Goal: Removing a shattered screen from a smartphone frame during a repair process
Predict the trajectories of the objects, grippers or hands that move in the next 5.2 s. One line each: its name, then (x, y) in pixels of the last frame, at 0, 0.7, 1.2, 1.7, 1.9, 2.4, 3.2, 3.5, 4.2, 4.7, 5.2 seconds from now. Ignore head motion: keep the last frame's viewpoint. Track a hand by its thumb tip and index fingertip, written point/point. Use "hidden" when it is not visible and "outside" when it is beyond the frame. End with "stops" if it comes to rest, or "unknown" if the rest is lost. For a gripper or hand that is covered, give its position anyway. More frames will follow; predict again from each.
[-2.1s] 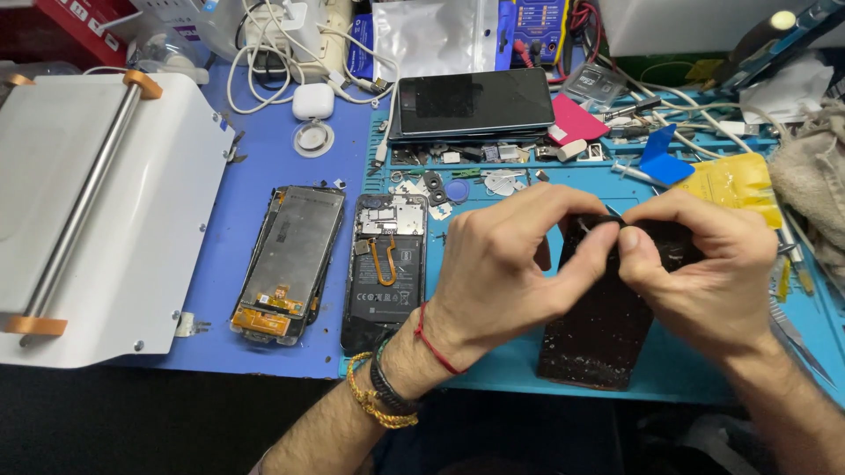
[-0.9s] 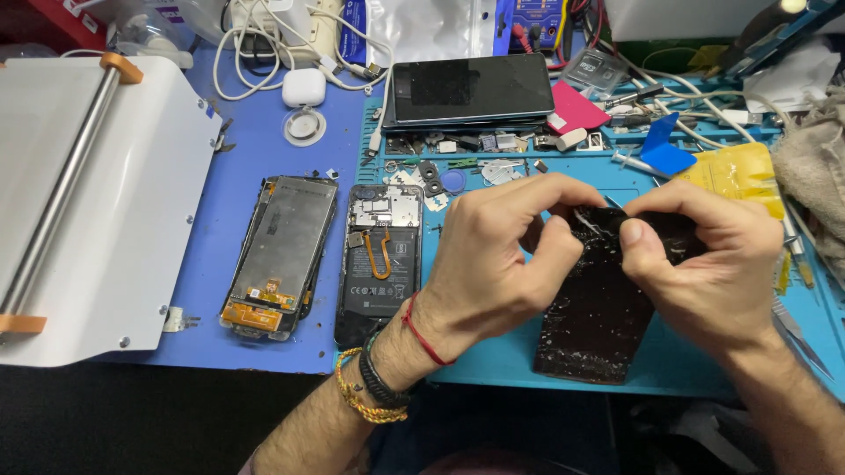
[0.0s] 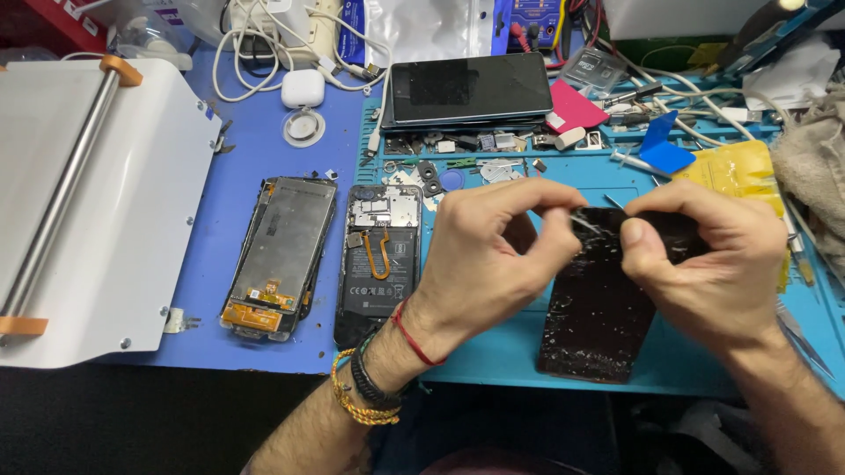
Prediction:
left hand: (558, 211)/(576, 223) (585, 217)/(598, 221) (606, 222)/(609, 223) (591, 219)/(603, 221) (593, 218)/(598, 223) (583, 213)/(587, 223) (565, 210)/(585, 216) (583, 211)/(585, 225) (574, 219)/(581, 222) stops

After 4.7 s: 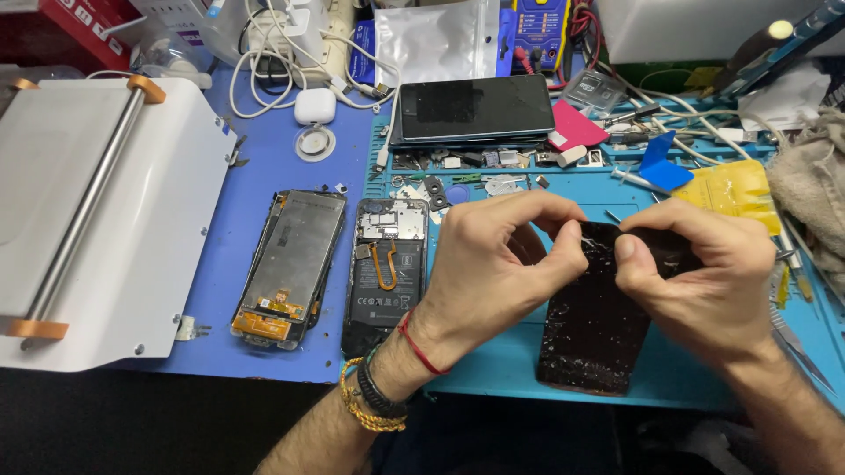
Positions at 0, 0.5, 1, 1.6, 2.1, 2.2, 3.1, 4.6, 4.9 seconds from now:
left hand: (577, 230)/(580, 234) (576, 234)/(579, 240) (582, 231)/(588, 237) (577, 231)/(582, 236) (594, 227)/(588, 233) (587, 229)/(588, 236) (551, 211)/(577, 220) (595, 224)/(593, 238) (583, 224)/(594, 227)

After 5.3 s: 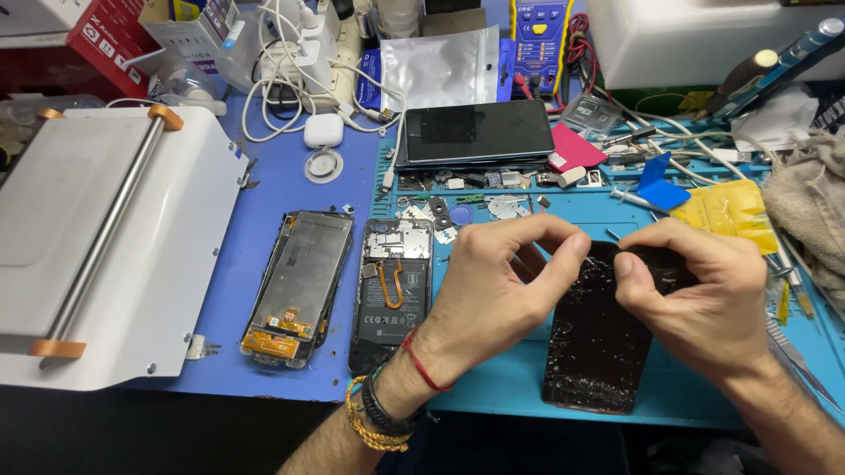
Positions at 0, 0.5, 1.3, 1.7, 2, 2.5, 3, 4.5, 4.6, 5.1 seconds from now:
black shattered phone screen: (607, 329) (609, 325) (610, 324) (611, 324) (608, 321) (610, 332) (598, 303) (591, 318) stops
left hand: (584, 244)/(583, 262) (590, 246)/(585, 260) (578, 246)/(596, 249) (590, 246)/(589, 261) (584, 245)/(587, 259) (584, 247)/(582, 274) (570, 229)/(566, 249) (561, 246)/(580, 251) (561, 250)/(580, 250) (558, 247)/(587, 244)
right hand: (627, 256)/(624, 257) (628, 255)/(627, 259) (628, 254)/(627, 261) (633, 253)/(632, 257) (661, 261)/(621, 235) (593, 254)/(609, 246) (592, 223)/(607, 226) (578, 252)/(609, 236) (583, 258)/(610, 237) (581, 250)/(615, 239)

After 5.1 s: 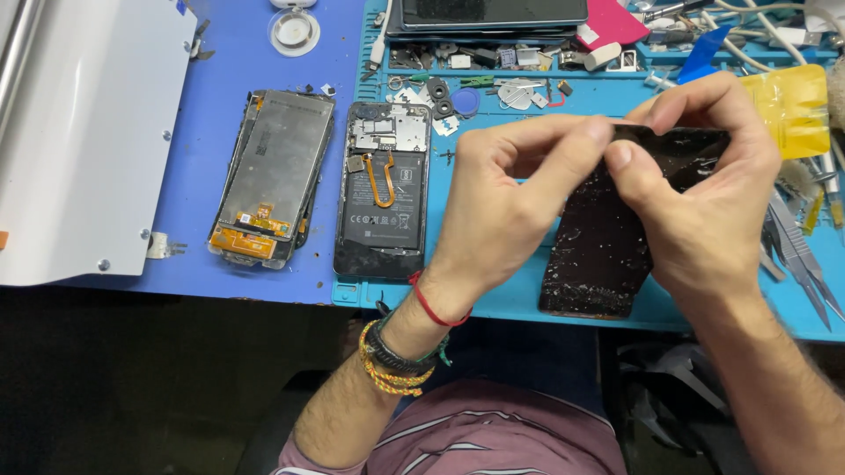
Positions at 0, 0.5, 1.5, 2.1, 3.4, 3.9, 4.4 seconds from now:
black shattered phone screen: (615, 226) (616, 226) (618, 228) (620, 226) (622, 225) (637, 222) (631, 221)
left hand: (592, 131)/(626, 131) (585, 146)/(634, 128) (610, 140)/(616, 152) (598, 139)/(610, 137) (594, 144)/(612, 143) (610, 139)/(619, 140) (607, 144)/(614, 149)
right hand: (615, 141)/(658, 129) (622, 136)/(656, 133) (632, 140)/(647, 139) (632, 139)/(645, 142) (637, 138)/(648, 140) (642, 137)/(652, 141) (635, 139)/(646, 141)

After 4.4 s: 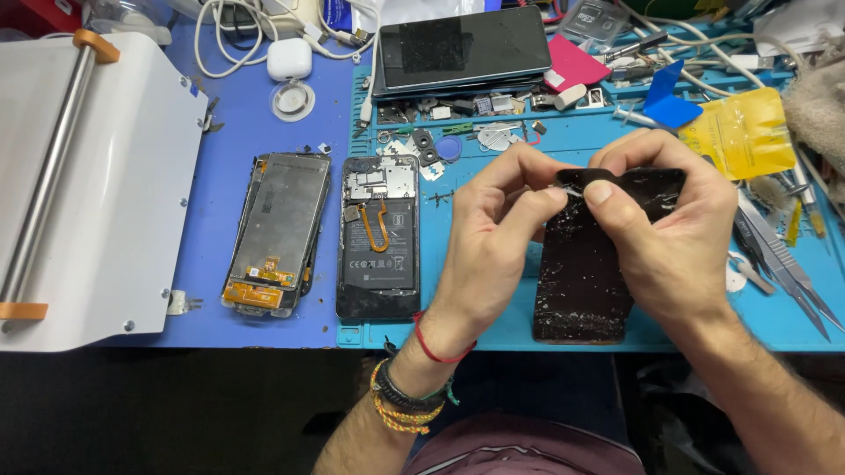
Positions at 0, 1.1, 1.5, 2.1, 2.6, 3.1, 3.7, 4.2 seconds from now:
left hand: (563, 191)/(570, 194) (589, 176)/(574, 201) (586, 197)/(585, 203) (605, 189)/(590, 201) (598, 190)/(589, 206) (589, 182)/(589, 205) stops
right hand: (593, 181)/(606, 181) (612, 182)/(613, 182) (624, 185)/(622, 186) (623, 186)/(624, 184) stops

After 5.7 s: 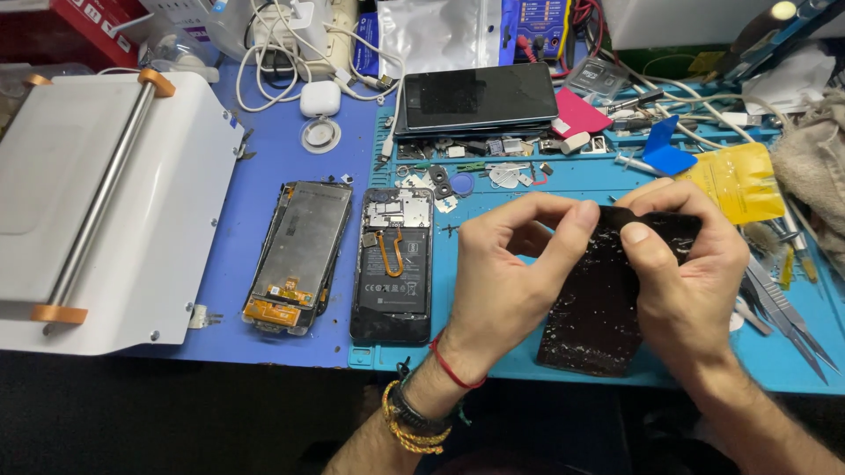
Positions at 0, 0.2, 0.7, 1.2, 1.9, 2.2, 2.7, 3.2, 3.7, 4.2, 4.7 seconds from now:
left hand: (592, 215)/(598, 223) (576, 226)/(587, 228) (580, 223)/(590, 225) (581, 218)/(587, 231) (569, 229)/(562, 257) (585, 212)/(585, 237) (566, 231)/(580, 244) (574, 231)/(590, 236) (579, 230)/(591, 230) (586, 225)/(593, 229) (578, 215)/(585, 236)

